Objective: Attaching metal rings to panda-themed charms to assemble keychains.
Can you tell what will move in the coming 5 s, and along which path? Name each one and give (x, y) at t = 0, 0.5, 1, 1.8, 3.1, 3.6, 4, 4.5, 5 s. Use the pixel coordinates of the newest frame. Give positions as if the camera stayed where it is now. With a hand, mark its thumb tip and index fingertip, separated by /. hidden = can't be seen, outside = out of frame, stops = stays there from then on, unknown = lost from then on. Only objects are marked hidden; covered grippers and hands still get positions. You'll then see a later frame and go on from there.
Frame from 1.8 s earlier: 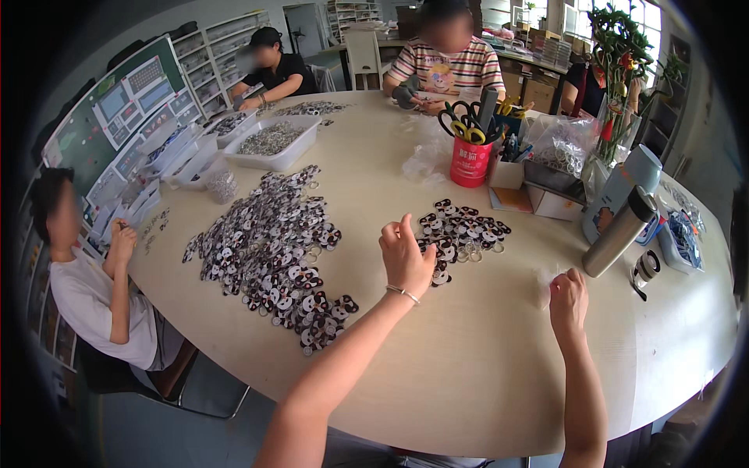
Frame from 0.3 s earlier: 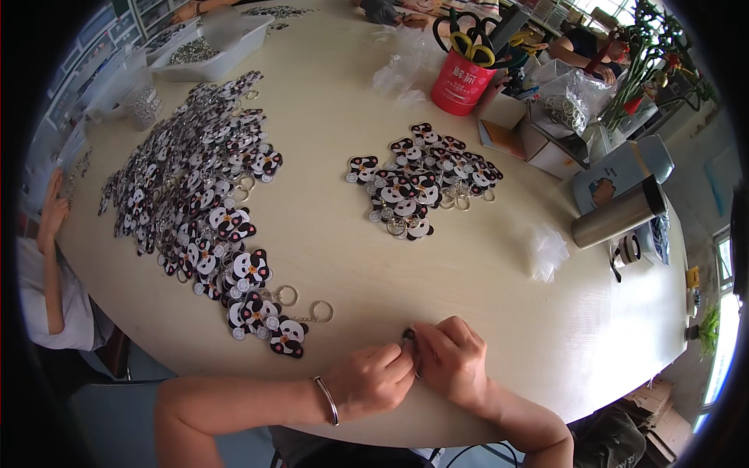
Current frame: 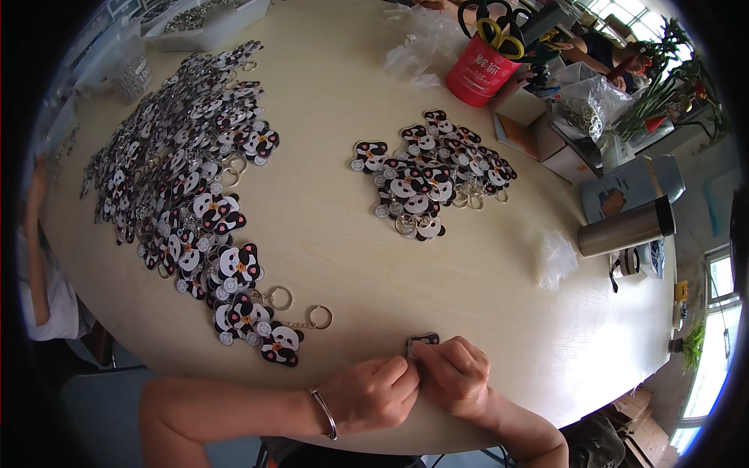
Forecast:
panda keychain: (421, 345) (420, 355) (417, 359) (424, 321) hidden hidden hidden hidden hidden
panda keychain: hidden hidden hidden hidden hidden (450, 322) (449, 330) (441, 360) (436, 347)
panda keychain: (281, 344) (281, 344) (281, 344) (281, 344) (282, 352) (381, 376) (360, 356) stops
left hand: (398, 394)/(398, 382) (399, 394)/(400, 383) (399, 395)/(400, 385) (432, 294)/(454, 313) (339, 361)/(337, 321) (370, 372)/(384, 340) (414, 357)/(436, 328) (427, 360)/(451, 336) (410, 370)/(432, 356)
right hand: (423, 354)/(418, 346) (430, 345)/(425, 337) (423, 344)/(420, 337) (443, 351)/(442, 332) (573, 266)/(576, 264) (462, 325)/(462, 314) (442, 336)/(462, 322) (494, 322)/(492, 316) (465, 331)/(468, 323)

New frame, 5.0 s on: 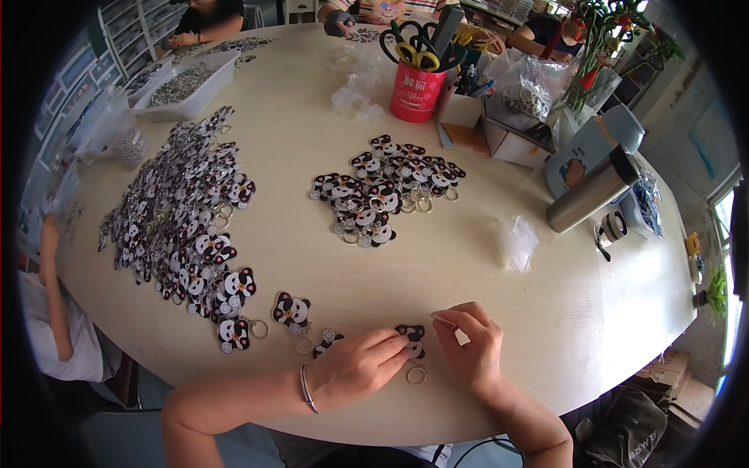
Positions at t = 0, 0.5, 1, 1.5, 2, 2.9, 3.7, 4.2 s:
panda keychain: (411, 340) (415, 341) (414, 342) (415, 345) (410, 345) (413, 351) (410, 343) (369, 195)
left hand: (390, 364)/(408, 349) (397, 387)/(401, 375) (400, 384)/(406, 371) (401, 387)/(403, 371) (400, 385)/(406, 368) (400, 389)/(409, 367) (400, 307)/(431, 330) (356, 171)/(369, 184)
right hand: (438, 323)/(437, 314) (419, 354)/(409, 341) (420, 353)/(412, 337) (424, 336)/(424, 320) (419, 354)/(412, 332) (421, 342)/(407, 331) (414, 340)/(412, 320) (523, 244)/(529, 244)

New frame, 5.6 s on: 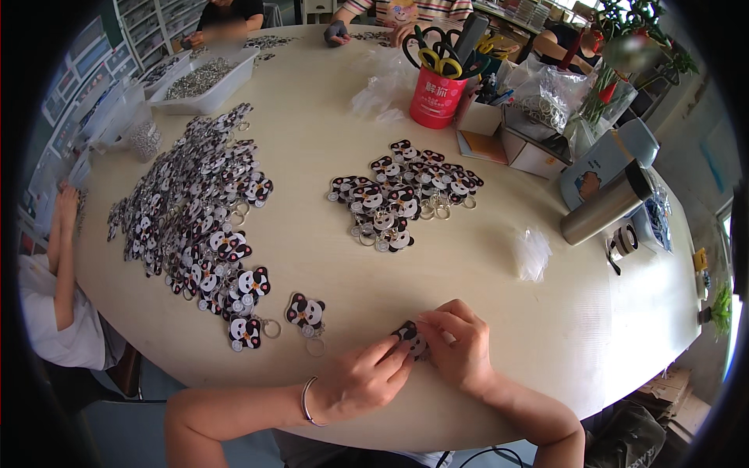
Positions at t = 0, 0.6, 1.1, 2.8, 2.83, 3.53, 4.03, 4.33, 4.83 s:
panda keychain: (410, 339) (403, 335) (403, 334) (398, 223) (391, 214) hidden hidden hidden hidden
panda keychain: (305, 311) (305, 311) (305, 311) hidden hidden (305, 314) (407, 354) stops
left hand: (392, 373)/(402, 359) (391, 389)/(396, 373) (392, 390)/(396, 374) (378, 191)/(406, 207) (373, 179)/(400, 196) (302, 325)/(312, 290) (393, 374)/(411, 361) (394, 383)/(404, 374) (397, 396)/(401, 385)
right hand: (423, 328)/(421, 318) (416, 366)/(401, 342) (421, 365)/(402, 343) (475, 315)/(482, 313) (489, 307)/(499, 307) (561, 237)/(562, 237) (443, 326)/(441, 320) (442, 331)/(444, 317) (418, 360)/(409, 346)

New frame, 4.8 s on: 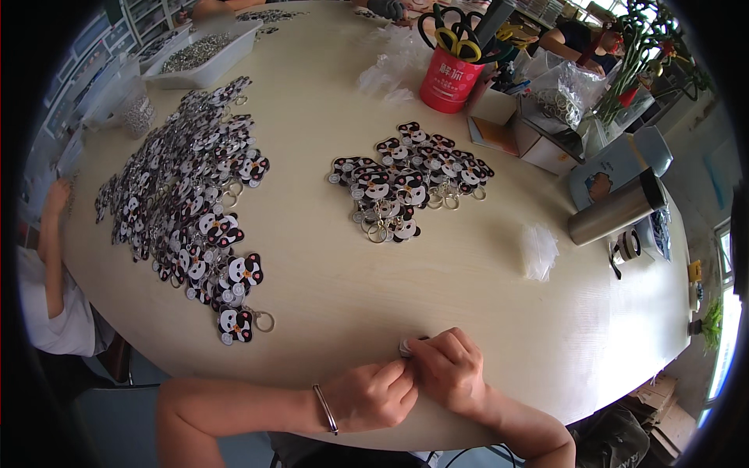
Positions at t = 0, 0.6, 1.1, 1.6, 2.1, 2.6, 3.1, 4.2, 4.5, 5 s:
panda keychain: (412, 349) (418, 354) (413, 351) (415, 354) (413, 340) (444, 327) (437, 347) hidden hidden hidden
panda keychain: (245, 270) (245, 270) (245, 270) (245, 270) (245, 270) (245, 270) (245, 270) (245, 270) (248, 269) (363, 316)
left hand: (396, 393)/(400, 383) (401, 396)/(405, 385) (394, 396)/(405, 378) (395, 397)/(404, 379) (415, 355)/(419, 334) (439, 294)/(451, 323) (433, 277)/(449, 294) (342, 180)/(339, 149) (251, 271)/(246, 239) (354, 330)/(355, 317)
right hand: (419, 356)/(411, 343) (422, 366)/(412, 353) (421, 350)/(418, 337) (421, 351)/(415, 338) (418, 340)/(419, 331) (451, 349)/(453, 330) (454, 361)/(458, 350) (537, 243)/(538, 245) (557, 237)/(560, 240) (531, 286)/(529, 285)

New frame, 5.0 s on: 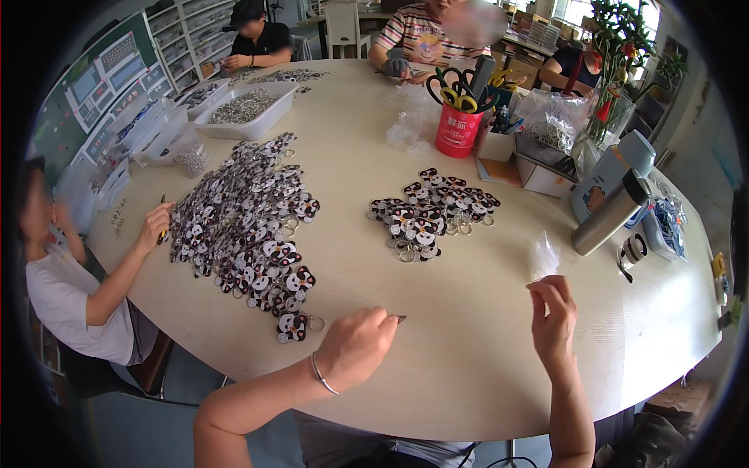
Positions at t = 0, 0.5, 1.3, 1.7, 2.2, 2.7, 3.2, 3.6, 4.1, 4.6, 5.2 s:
panda keychain: (398, 318) (434, 342) (440, 345) (442, 343) (441, 343) (436, 347) (440, 343) (430, 345) (439, 279) hidden hidden
panda keychain: (291, 326) (291, 326) (291, 326) (291, 326) (291, 326) (291, 326) (291, 326) (291, 326) (291, 326) (291, 326) (352, 336)
left hand: (390, 334)/(391, 323) (426, 375)/(435, 360) (431, 390)/(429, 378) (431, 389)/(429, 378) (433, 387)/(434, 376) (434, 391)/(430, 378) (432, 381)/(436, 366) (427, 320)/(435, 326) (418, 248)/(443, 267) (361, 223)/(359, 198) (350, 342)/(350, 335)
right hand: (536, 290)/(533, 288) (471, 330)/(469, 323) (446, 364)/(434, 340) (445, 360)/(436, 342) (446, 356)/(438, 339) (441, 344)/(438, 332) (450, 346)/(448, 332) (439, 340)/(436, 327) (468, 341)/(471, 330) (544, 258)/(546, 260) (527, 285)/(523, 280)

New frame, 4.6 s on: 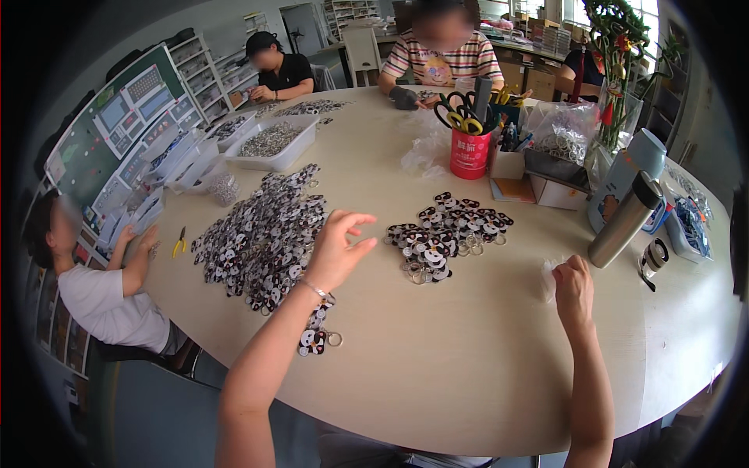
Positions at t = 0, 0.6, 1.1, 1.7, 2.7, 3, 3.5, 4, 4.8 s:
panda keychain: (311, 342) (361, 351) (456, 342) (456, 356) (453, 359) (453, 363) (455, 361) (454, 359) (465, 287)
left hand: (372, 247)/(369, 225) (362, 357)/(361, 350) (439, 371)/(449, 347) (442, 397)/(445, 384) (441, 401)/(446, 384) (442, 401)/(446, 385) (454, 367)/(447, 360) (424, 321)/(430, 322) (443, 254)/(467, 263)
right hand: (556, 271)/(558, 274) (533, 300)/(527, 295) (475, 339)/(473, 330) (465, 370)/(456, 354) (470, 364)/(459, 348) (463, 369)/(457, 354) (463, 356)/(462, 345) (456, 356)/(452, 344) (479, 343)/(482, 335)

